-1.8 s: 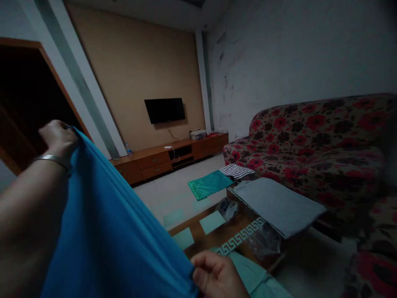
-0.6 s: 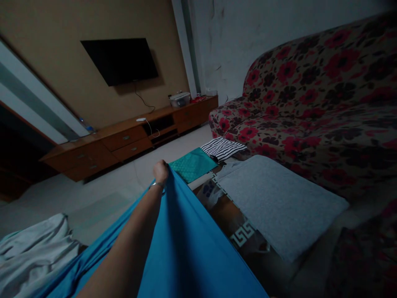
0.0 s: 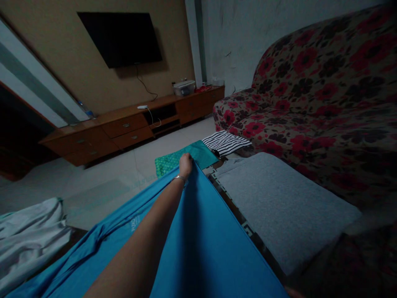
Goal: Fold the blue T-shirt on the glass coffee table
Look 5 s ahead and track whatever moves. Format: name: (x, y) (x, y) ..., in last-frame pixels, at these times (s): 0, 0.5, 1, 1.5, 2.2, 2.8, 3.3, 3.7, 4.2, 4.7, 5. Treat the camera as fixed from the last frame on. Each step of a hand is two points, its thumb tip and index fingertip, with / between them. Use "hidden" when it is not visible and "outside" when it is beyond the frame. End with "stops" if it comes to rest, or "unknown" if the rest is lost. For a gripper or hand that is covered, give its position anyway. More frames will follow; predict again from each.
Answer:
blue T-shirt: (180, 244) (160, 287) outside (131, 297) (124, 293) outside (130, 283) (134, 278) (148, 269) (142, 267) (134, 269)
left hand: (192, 160)/(193, 159) (198, 181)/(200, 168) outside/(55, 297) outside outside (43, 296)/(52, 264) (22, 242)/(28, 234) (78, 222)/(88, 217) (90, 205)/(91, 204) (76, 201)/(70, 194) (73, 236)/(73, 224)

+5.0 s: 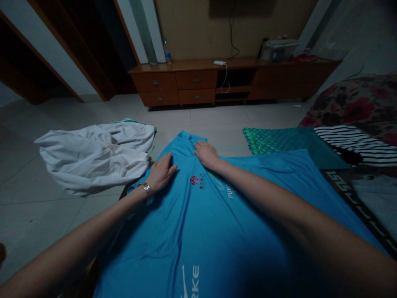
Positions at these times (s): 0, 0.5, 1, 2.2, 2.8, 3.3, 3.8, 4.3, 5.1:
blue T-shirt: (226, 228) (235, 239) (233, 226) (234, 223) (238, 218) (241, 225) (241, 247) (255, 265) outside
left hand: (175, 164)/(173, 152) (169, 170)/(164, 157) (168, 170)/(169, 157) (196, 143)/(193, 139) (187, 131)/(182, 130) (204, 159)/(202, 149) (195, 183)/(190, 168) (187, 220)/(182, 196) outside
right hand: (197, 148)/(196, 146) (227, 188)/(220, 175) (302, 146)/(300, 141) (325, 146)/(320, 149) (318, 143)/(312, 146) (303, 160)/(299, 151) (325, 208)/(323, 192) (363, 292)/(344, 260) outside

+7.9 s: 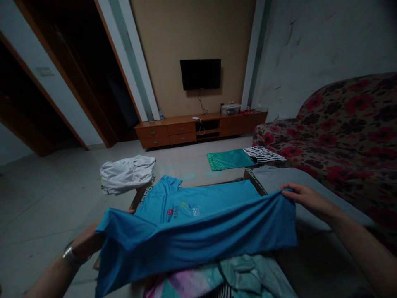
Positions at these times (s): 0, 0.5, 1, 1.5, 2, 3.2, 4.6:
blue T-shirt: (195, 229) (198, 213) (204, 215) (210, 209) (207, 212) (204, 215) (194, 212)
right hand: (282, 193)/(279, 194) (250, 175)/(248, 176) (247, 177)/(246, 172) (243, 192)/(239, 189) (244, 194)/(240, 190) (245, 196)/(241, 191) (238, 202)/(236, 194)

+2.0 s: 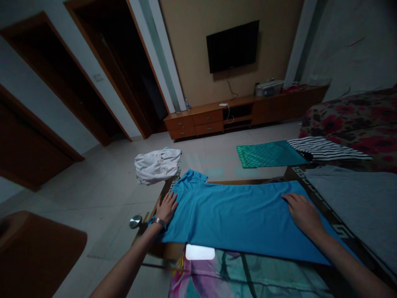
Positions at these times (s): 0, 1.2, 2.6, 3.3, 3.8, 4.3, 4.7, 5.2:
blue T-shirt: (236, 217) (233, 220) (221, 216) (223, 217) (231, 233) (218, 225) (208, 221) (212, 229)
left hand: (176, 201)/(176, 193) (156, 223)/(154, 219) (174, 215)/(176, 205) (185, 222)/(186, 208) (190, 233)/(190, 215) (194, 214)/(190, 199) (187, 204)/(183, 196) (190, 205)/(186, 196)
right hand: (290, 202)/(283, 196) (291, 205)/(284, 197) (282, 215)/(278, 202) (357, 259)/(345, 244) (316, 237)/(310, 227) (250, 192)/(249, 192) (188, 177)/(189, 176) (196, 183)/(200, 181)

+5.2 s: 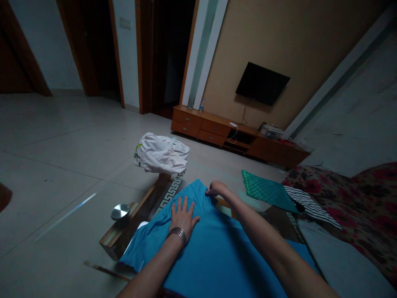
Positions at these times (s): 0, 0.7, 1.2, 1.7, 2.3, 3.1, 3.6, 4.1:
blue T-shirt: (217, 252) (217, 257) (227, 268) (229, 257) (232, 256) (242, 270) (244, 274) (246, 278)
left hand: (198, 216)/(194, 203) (198, 216)/(193, 202) (198, 215)/(191, 201) (205, 217)/(203, 202) (205, 229)/(208, 213) (152, 235)/(147, 222) (149, 236)/(143, 231) (166, 234)/(166, 224)
right hand: (207, 192)/(211, 192) (213, 200)/(216, 199) (214, 205)/(212, 200) (269, 244)/(266, 232) (302, 263)/(303, 249) outside outside unknown

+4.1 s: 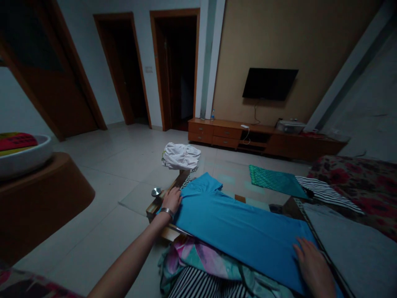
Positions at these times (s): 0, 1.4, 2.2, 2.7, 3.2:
blue T-shirt: (236, 228) (207, 215) (221, 213) (219, 210) (218, 215)
left hand: (182, 198)/(182, 194) (166, 198)/(166, 200) (178, 208)/(179, 199) (195, 204)/(199, 195) (201, 208)/(206, 197)

